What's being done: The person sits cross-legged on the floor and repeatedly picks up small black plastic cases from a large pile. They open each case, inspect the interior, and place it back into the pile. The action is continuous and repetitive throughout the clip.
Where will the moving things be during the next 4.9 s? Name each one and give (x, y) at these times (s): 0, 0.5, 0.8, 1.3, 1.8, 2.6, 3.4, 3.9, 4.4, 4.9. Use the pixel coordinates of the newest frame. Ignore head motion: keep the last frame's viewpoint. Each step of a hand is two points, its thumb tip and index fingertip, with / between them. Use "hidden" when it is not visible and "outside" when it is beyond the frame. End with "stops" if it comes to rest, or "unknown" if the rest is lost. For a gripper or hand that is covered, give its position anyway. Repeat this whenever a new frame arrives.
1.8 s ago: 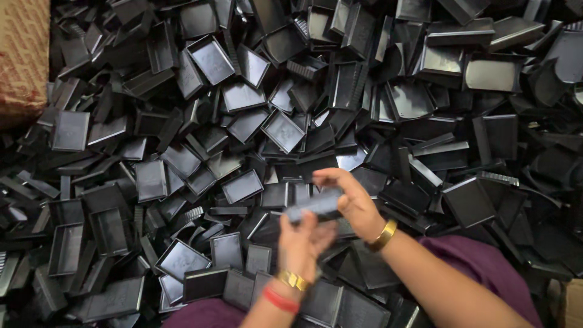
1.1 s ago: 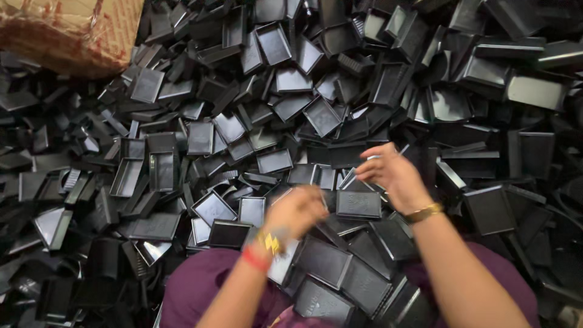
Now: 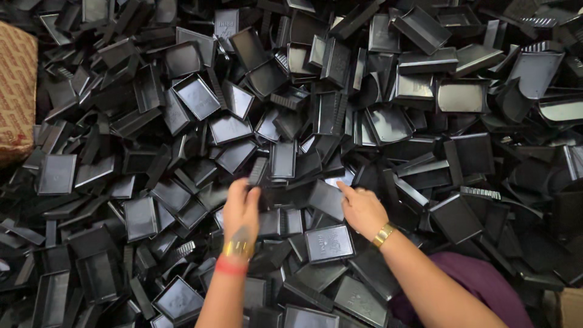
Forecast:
black plastic case: (326, 199) (335, 204) (327, 209) (298, 235) (356, 311) hidden hidden hidden hidden hidden
black plastic case with embossed logo: (329, 243) (329, 243) (329, 243) (329, 243) (329, 243) (311, 226) hidden hidden hidden hidden
black ribbed plastic case: hidden hidden hidden hidden hidden hidden (296, 232) (299, 222) (265, 239) outside
flat black plastic lid: hidden hidden hidden hidden hidden hidden (268, 258) (280, 239) hidden hidden
left hand: (253, 195)/(247, 187) (287, 240)/(267, 222) (285, 258)/(277, 227) (306, 251)/(283, 208) (257, 217)/(262, 213) (262, 200)/(263, 200) (255, 251)/(250, 239) (293, 255)/(269, 218) (300, 247)/(277, 213) (309, 260)/(310, 250)
right hand: (343, 199)/(339, 184) (332, 217)/(329, 197) (329, 219)/(322, 201) (313, 238)/(301, 219) (364, 300)/(330, 291) (328, 207)/(313, 198) (327, 221)/(321, 216) (330, 255)/(310, 212) (310, 252)/(304, 218) (344, 199)/(325, 219)

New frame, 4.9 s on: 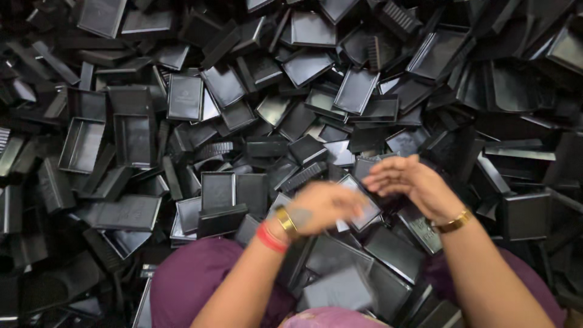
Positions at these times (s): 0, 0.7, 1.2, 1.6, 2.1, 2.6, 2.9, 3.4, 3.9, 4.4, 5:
black ribbed plastic case: hidden (365, 161) (372, 154) (350, 170) (349, 163) (352, 164) (349, 165) hidden hidden hidden hidden
left hand: (348, 204)/(348, 196) (343, 181)/(342, 178) (272, 150)/(271, 143) (331, 165)/(323, 136) (352, 181)/(334, 141) (352, 183)/(336, 137) (349, 182)/(331, 139) (362, 188)/(362, 178) (259, 127)/(234, 125) (332, 132)/(333, 147) (322, 154)/(324, 147)
right hand: (410, 158)/(373, 172) (363, 177)/(351, 165) (388, 156)/(370, 148) (358, 185)/(355, 155) (361, 184)/(357, 152) (366, 184)/(363, 154) (363, 186)/(359, 155) (412, 147)/(382, 158) (349, 187)/(345, 176) (354, 189)/(379, 137) (383, 161)/(362, 143)

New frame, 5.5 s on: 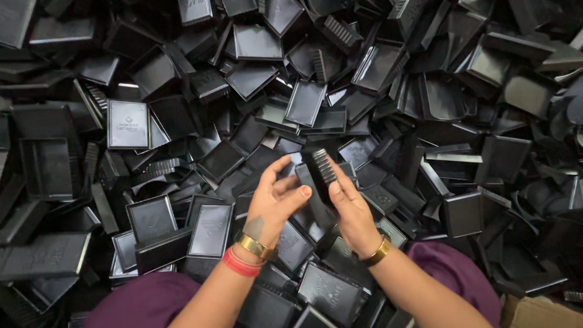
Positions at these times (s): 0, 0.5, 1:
black ribbed plastic case: (321, 173) (306, 184) (303, 176)
left hand: (307, 191)/(290, 157) (297, 180)/(285, 166) (291, 179)/(288, 170)
right hand: (334, 184)/(326, 160) (313, 215)/(311, 180) (330, 196)/(331, 166)

